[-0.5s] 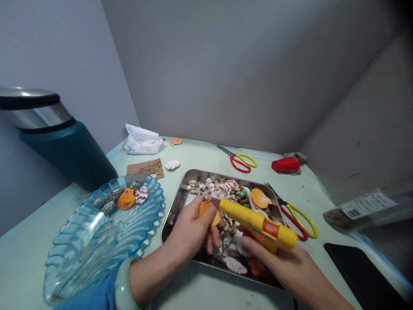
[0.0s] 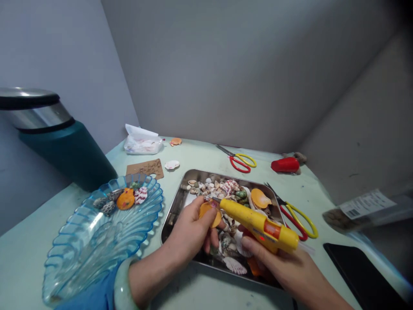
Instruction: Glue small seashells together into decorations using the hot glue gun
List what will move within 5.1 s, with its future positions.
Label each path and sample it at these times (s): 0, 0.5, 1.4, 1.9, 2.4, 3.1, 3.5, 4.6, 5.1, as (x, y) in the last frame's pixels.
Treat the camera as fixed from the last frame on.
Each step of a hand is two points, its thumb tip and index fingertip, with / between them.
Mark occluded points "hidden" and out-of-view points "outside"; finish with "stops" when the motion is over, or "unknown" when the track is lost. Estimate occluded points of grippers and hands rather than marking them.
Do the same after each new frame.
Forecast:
yellow hot glue gun: (259, 224) (261, 226) (268, 226) (274, 217) (278, 219) (277, 211) stops
orange scallop shell: (210, 214) (207, 211) (211, 214) (220, 222) (227, 232) (234, 224) (235, 212) (239, 214) (243, 217)
left hand: (223, 206)/(217, 212) (220, 202)/(215, 209) (225, 204)/(220, 214) (232, 216)/(234, 220) (240, 224)/(232, 213) (229, 213)/(225, 216) (229, 215)/(225, 215) (233, 213)/(224, 225) (228, 220)/(228, 203)
right hand: (244, 236)/(238, 228) (243, 241)/(239, 228) (246, 235)/(242, 221) (245, 226)/(242, 224) (245, 223)/(245, 217) (252, 213)/(250, 212) (250, 216)/(251, 210) (259, 213)/(255, 211) (258, 212)/(254, 211)

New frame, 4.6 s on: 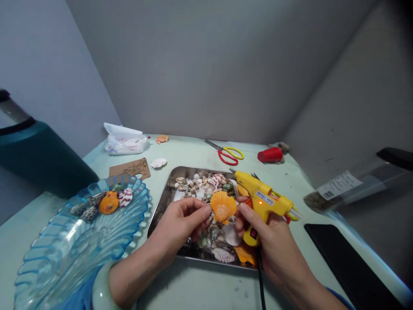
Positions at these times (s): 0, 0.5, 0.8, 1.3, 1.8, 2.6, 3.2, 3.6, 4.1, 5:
yellow hot glue gun: (263, 199) (261, 198) (254, 198) (259, 199) (255, 205) (256, 206) (257, 210) (253, 210) (252, 207) (258, 203)
orange scallop shell: (223, 207) (228, 209) (227, 216) (222, 221) (217, 226) (211, 230) (210, 231) (208, 231) (207, 230) (214, 225)
left hand: (217, 206)/(210, 219) (212, 214)/(213, 197) (218, 218)/(228, 211) (218, 209)/(220, 217) (223, 215)/(221, 216) (226, 219)/(223, 226) (225, 219)/(220, 230) (225, 217)/(218, 225) (223, 216)/(217, 222) (216, 204)/(214, 215)
right hand: (242, 203)/(240, 202) (242, 203)/(239, 202) (235, 205)/(232, 209) (233, 211)/(237, 204) (227, 218)/(230, 212) (228, 217)/(231, 212) (227, 221)/(231, 221) (224, 223)/(228, 225) (224, 224)/(228, 225) (231, 214)/(233, 210)

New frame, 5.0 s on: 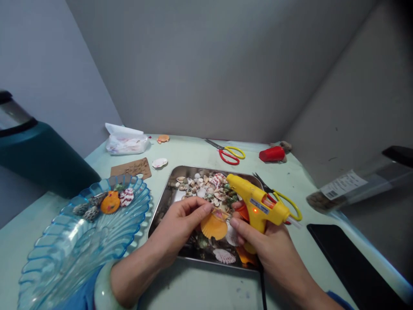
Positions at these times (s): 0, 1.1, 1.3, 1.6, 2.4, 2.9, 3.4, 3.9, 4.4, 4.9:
yellow hot glue gun: (259, 203) (260, 201) (261, 201) (264, 202) (269, 201) (271, 200) (273, 202) (273, 203) (266, 200) (268, 200)
orange scallop shell: (214, 225) (219, 222) (221, 219) (222, 204) (226, 203) (226, 210) (224, 230) (225, 230) (224, 204) (224, 212)
left hand: (216, 204)/(215, 215) (215, 207)/(211, 212) (215, 210)/(212, 211) (215, 211)/(214, 208) (216, 207)/(212, 209) (218, 212)/(212, 213) (219, 214)/(213, 208) (217, 215)/(216, 213) (219, 212)/(212, 220) (227, 228)/(215, 201)
right hand: (232, 215)/(234, 210) (236, 207)/(237, 207) (236, 208)/(238, 206) (234, 212)/(238, 205) (238, 208)/(241, 204) (240, 209)/(241, 202) (239, 211)/(240, 209) (239, 210)/(240, 208) (240, 208)/(241, 203) (241, 207)/(243, 202)

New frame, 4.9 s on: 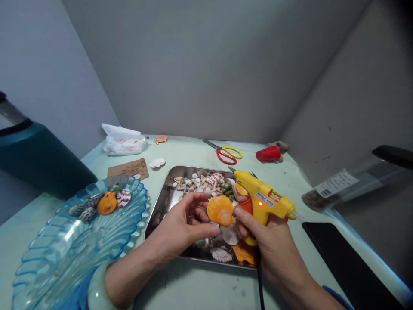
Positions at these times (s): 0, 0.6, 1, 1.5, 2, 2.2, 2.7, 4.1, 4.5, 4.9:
yellow hot glue gun: (263, 198) (261, 199) (261, 200) (257, 201) (256, 204) (251, 204) (250, 204) (261, 198) stops
orange scallop shell: (221, 211) (218, 222) (215, 212) (214, 221) (213, 223) (215, 220) (215, 224) (102, 207) (116, 209) (123, 193)
left hand: (223, 226)/(212, 200) (220, 218)/(218, 210) (216, 213)/(205, 209) (223, 223)/(212, 200) (222, 216)/(214, 217) (220, 216)/(214, 209) (215, 210)/(215, 216) (99, 205)/(99, 193) (119, 214)/(123, 204) (127, 199)/(116, 195)
right hand: (237, 205)/(239, 201) (236, 205)/(236, 201) (232, 211)/(236, 202) (230, 213)/(233, 206) (226, 217)/(228, 214) (224, 218)/(227, 213) (225, 220)/(226, 213) (236, 212)/(236, 204) stops

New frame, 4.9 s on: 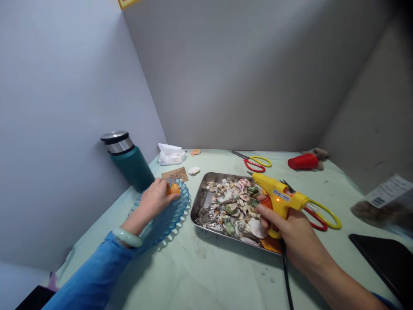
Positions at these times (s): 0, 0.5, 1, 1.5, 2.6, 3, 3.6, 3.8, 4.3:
yellow hot glue gun: (280, 195) (279, 194) (278, 195) (279, 198) (276, 196) (276, 196) (279, 196) (270, 192) (268, 189)
small silver metal clip: hidden hidden hidden hidden hidden hidden (236, 204) (245, 208) (246, 205)
left hand: (177, 193)/(169, 191) (183, 183)/(185, 184) (216, 191)/(214, 187) (216, 184)/(218, 185) (216, 194)/(220, 198) (211, 200)/(211, 204) (231, 201)/(232, 204) (247, 210)/(243, 208) (245, 210)/(244, 210)
right hand: (257, 203)/(259, 200) (259, 201)/(259, 199) (260, 204)/(261, 201) (259, 205)/(260, 203) (258, 206)/(260, 202) (258, 207)/(259, 203) (259, 204)/(260, 199) (251, 201)/(254, 196) (249, 195)/(251, 191)

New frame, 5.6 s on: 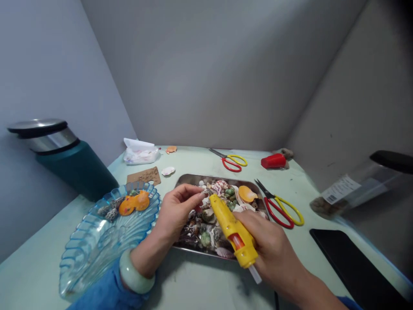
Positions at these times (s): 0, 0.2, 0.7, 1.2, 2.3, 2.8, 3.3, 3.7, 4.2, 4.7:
yellow hot glue gun: (232, 231) (231, 232) (229, 237) (231, 233) (228, 239) stops
right hand: (241, 236)/(228, 220) (238, 237)/(225, 220) (234, 239)/(225, 223) (239, 235)/(226, 220) (233, 238)/(225, 223) (231, 240)/(225, 224) (236, 239)/(226, 223) (238, 238)/(227, 224) (235, 238)/(225, 223) (234, 236)/(225, 222)

